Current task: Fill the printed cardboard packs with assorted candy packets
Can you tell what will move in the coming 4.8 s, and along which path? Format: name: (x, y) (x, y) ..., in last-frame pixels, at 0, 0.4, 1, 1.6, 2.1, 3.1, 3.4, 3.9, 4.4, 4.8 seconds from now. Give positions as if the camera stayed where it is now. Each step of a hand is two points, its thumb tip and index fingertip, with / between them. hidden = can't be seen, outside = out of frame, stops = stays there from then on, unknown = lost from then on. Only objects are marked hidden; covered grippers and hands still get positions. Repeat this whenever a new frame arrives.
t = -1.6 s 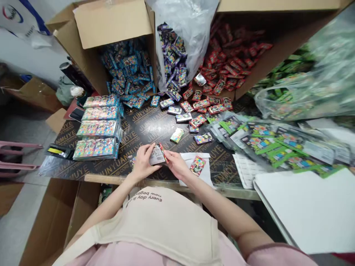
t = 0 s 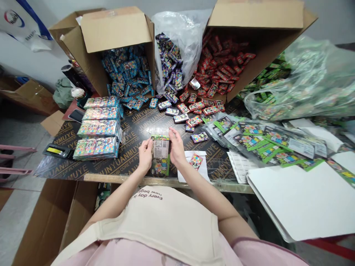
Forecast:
printed green candy pack: (161, 156) (161, 159) (163, 159) (166, 161) (166, 160) (163, 161) (164, 161) (154, 157) (150, 149) (163, 157)
left hand: (154, 140)/(155, 138) (156, 141)/(155, 139) (163, 142)/(160, 140) (165, 146)/(166, 148) (164, 145)/(167, 147) (163, 145)/(161, 146) (163, 146)/(165, 146) (153, 165)/(164, 151) (161, 160)/(169, 151) (162, 148)/(161, 141)
right hand: (168, 133)/(168, 129) (169, 137)/(170, 132) (167, 141)/(168, 141) (175, 147)/(171, 145) (200, 151)/(201, 153) (164, 143)/(166, 144) (165, 143)/(167, 138) (195, 150)/(195, 150) (197, 148)/(197, 150) (172, 149)/(175, 138)

